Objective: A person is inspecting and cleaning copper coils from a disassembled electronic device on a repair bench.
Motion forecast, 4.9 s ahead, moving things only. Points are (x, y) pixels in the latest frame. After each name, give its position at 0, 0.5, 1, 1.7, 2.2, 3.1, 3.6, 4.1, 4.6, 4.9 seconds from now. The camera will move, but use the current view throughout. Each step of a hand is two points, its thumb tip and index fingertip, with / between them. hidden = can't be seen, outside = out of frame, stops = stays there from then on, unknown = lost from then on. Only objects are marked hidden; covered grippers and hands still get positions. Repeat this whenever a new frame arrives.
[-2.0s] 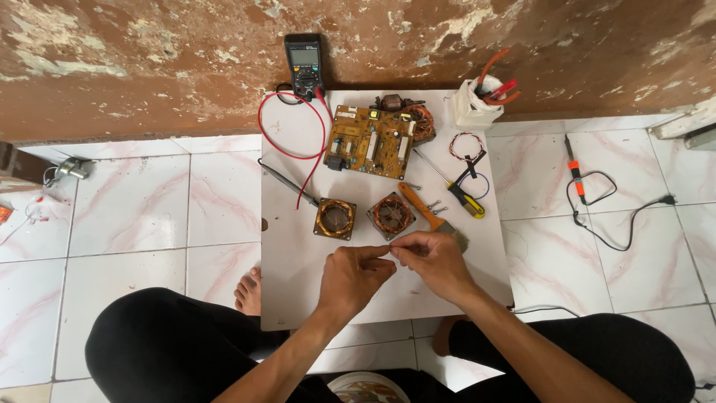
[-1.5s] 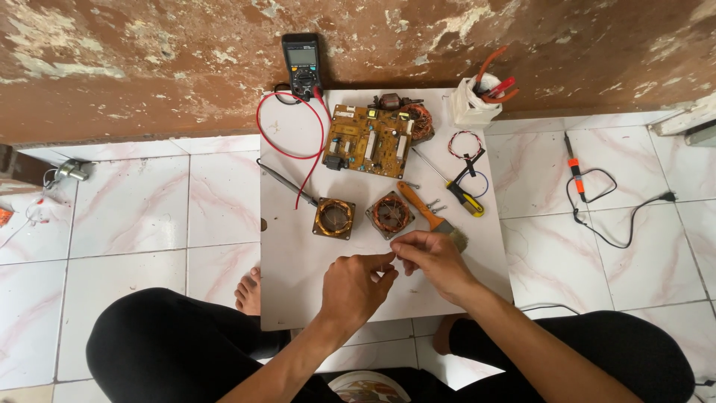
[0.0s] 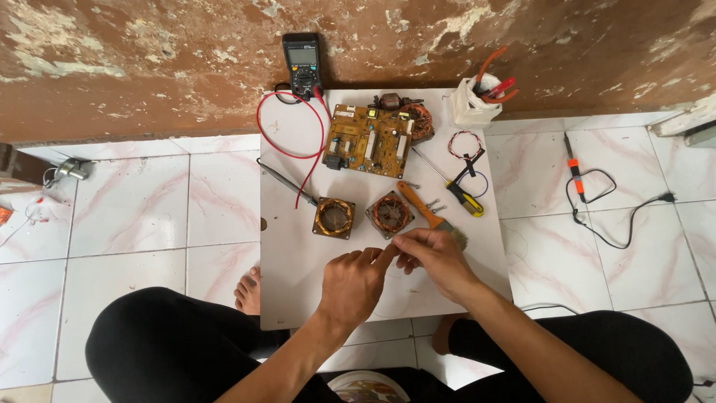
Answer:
thin copper wire strand: (394, 246) (390, 252) (392, 256) (389, 254) (382, 268) (386, 248) (378, 273) (373, 278) (387, 258) (423, 224)
left hand: (376, 258)/(396, 249) (380, 263)/(384, 256) (386, 274)/(390, 261) (381, 263)/(380, 259) (392, 237)/(390, 241) (390, 243)/(387, 247) (384, 249)/(386, 258) (374, 262)/(382, 269) (380, 253)/(378, 251) (371, 257)/(373, 253)
right hand: (397, 239)/(392, 244) (394, 248)/(389, 246) (393, 250)/(386, 247) (393, 250)/(387, 249) (395, 246)/(387, 255) (393, 248)/(393, 257) (382, 298)/(372, 299) (361, 301)/(365, 292) (400, 247)/(389, 247) (482, 194)/(468, 192)

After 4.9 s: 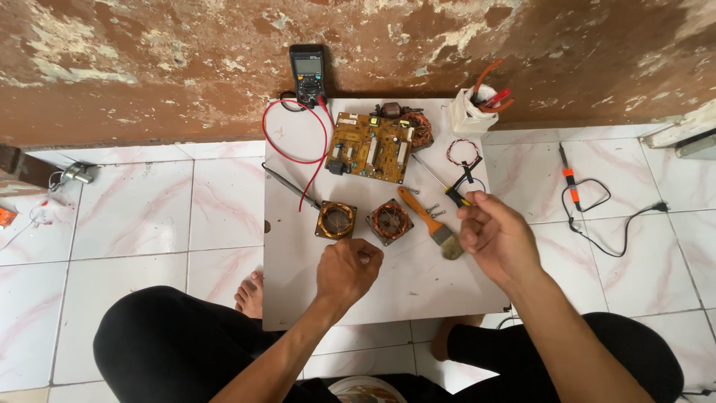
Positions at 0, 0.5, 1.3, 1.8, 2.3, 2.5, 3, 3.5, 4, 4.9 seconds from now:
square motor stator with reddish copper coils: (389, 222) (389, 222) (400, 209) (404, 200) stops
thin copper wire strand: (423, 226) (411, 234) (422, 208) (417, 231) (414, 235) (413, 235) (413, 235) (411, 231) (401, 233) (404, 233)
left hand: (373, 258)/(374, 255) (390, 242)/(391, 245) (392, 229)/(388, 233) (396, 221)/(390, 219) (396, 222)/(391, 220) (398, 225)/(393, 222) (396, 227)/(392, 225) (394, 228)/(394, 226) (391, 231)/(388, 228) (398, 228)/(397, 227)
right hand: (480, 197)/(467, 195) (434, 228)/(429, 232) (446, 197)/(444, 198) (444, 236)/(450, 236) (438, 239)/(442, 243) (436, 239)/(440, 242) (438, 232)/(442, 236) (436, 223)/(440, 227) (417, 234)/(425, 236) (409, 238)/(413, 239)

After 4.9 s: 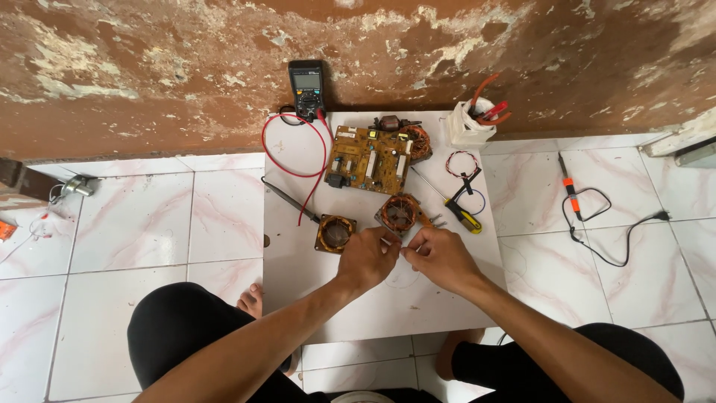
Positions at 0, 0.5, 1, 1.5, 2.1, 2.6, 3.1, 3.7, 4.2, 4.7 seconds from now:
right hand: (406, 255)/(410, 256) (405, 256)/(404, 251) (416, 244)/(409, 242) (411, 240)/(409, 246) (415, 231)/(407, 240) (403, 237)/(407, 245) (406, 248)/(411, 251) (406, 237)/(406, 238) (418, 211)/(410, 205) (407, 212)/(404, 208)

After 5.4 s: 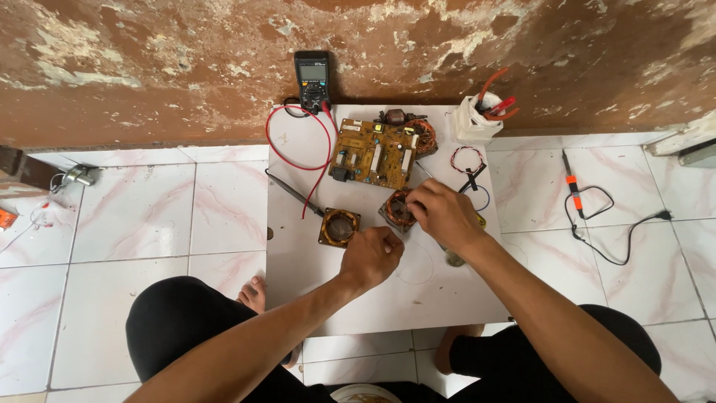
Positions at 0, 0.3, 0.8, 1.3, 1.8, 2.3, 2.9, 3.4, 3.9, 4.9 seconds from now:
thin copper wire strand: (408, 238) (409, 238) (409, 243) (411, 209) (455, 190) (469, 193) (480, 193) (478, 180) (472, 177) (474, 192)
left hand: (398, 247)/(398, 248) (398, 246)/(399, 247) (384, 237)/(383, 240) (395, 246)/(395, 245) (403, 242)/(402, 236) (400, 242)/(400, 235) (411, 242)/(388, 193) (400, 240)/(385, 199) (389, 240)/(392, 211) (396, 230)/(402, 221)
right hand: (412, 206)/(411, 204) (412, 206)/(412, 203) (408, 207)/(409, 206) (428, 178)/(429, 178) (516, 150)/(512, 148) (549, 161)/(544, 155) (552, 168)/(548, 162) (553, 149)/(547, 146) (550, 139)/(545, 136) (528, 181)/(526, 179)

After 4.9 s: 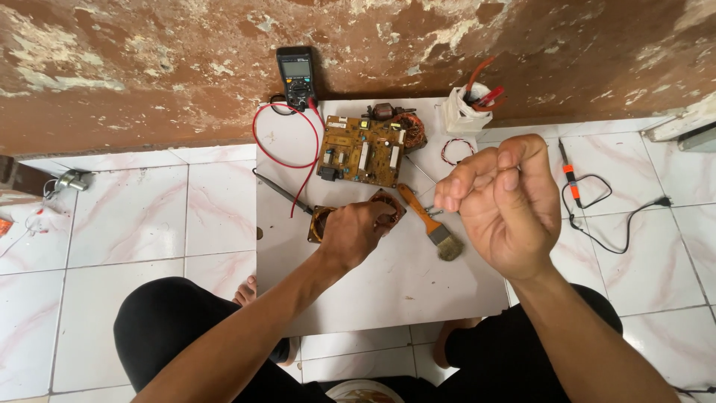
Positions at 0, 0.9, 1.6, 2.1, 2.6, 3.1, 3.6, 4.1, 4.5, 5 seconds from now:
thin copper wire strand: (450, 188) (394, 212) (387, 218) (386, 219) (386, 218) (385, 219) (383, 217) (380, 210) (392, 197) (436, 176)
left hand: (384, 227)/(390, 218) (379, 221)/(381, 222) (378, 231)/(378, 209) (377, 233)/(374, 212) (377, 231)/(376, 226) (379, 228)/(381, 224) (380, 227)/(381, 223) (384, 225)/(384, 223) (381, 225)/(381, 221) (374, 221)/(376, 218)
right hand: (503, 175)/(501, 173) (404, 219)/(398, 213) (390, 220)/(389, 221) (391, 220)/(390, 222) (389, 218)/(389, 223) (387, 219)/(388, 224) (387, 218)/(388, 217) (382, 208)/(384, 212) (418, 175)/(410, 175) (497, 140)/(500, 129)

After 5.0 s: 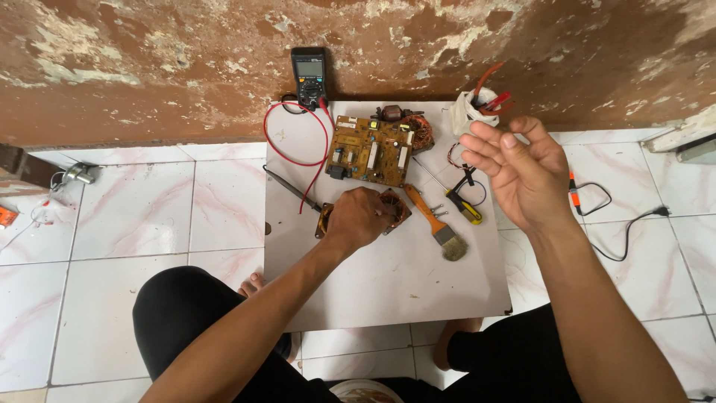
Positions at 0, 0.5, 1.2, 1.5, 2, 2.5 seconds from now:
thin copper wire strand: (446, 172) (452, 163) (437, 167) (448, 167) (454, 172) (426, 171)
left hand: (383, 217)/(384, 214) (380, 216)/(384, 214) (380, 217)/(381, 213) (381, 216)/(383, 213) (376, 221)/(383, 214) (416, 194)/(422, 173)
right hand: (507, 138)/(511, 129) (526, 120)/(522, 108) (492, 131)/(486, 120) (518, 130)/(514, 117) (530, 136)/(495, 119) (436, 171)/(404, 177)

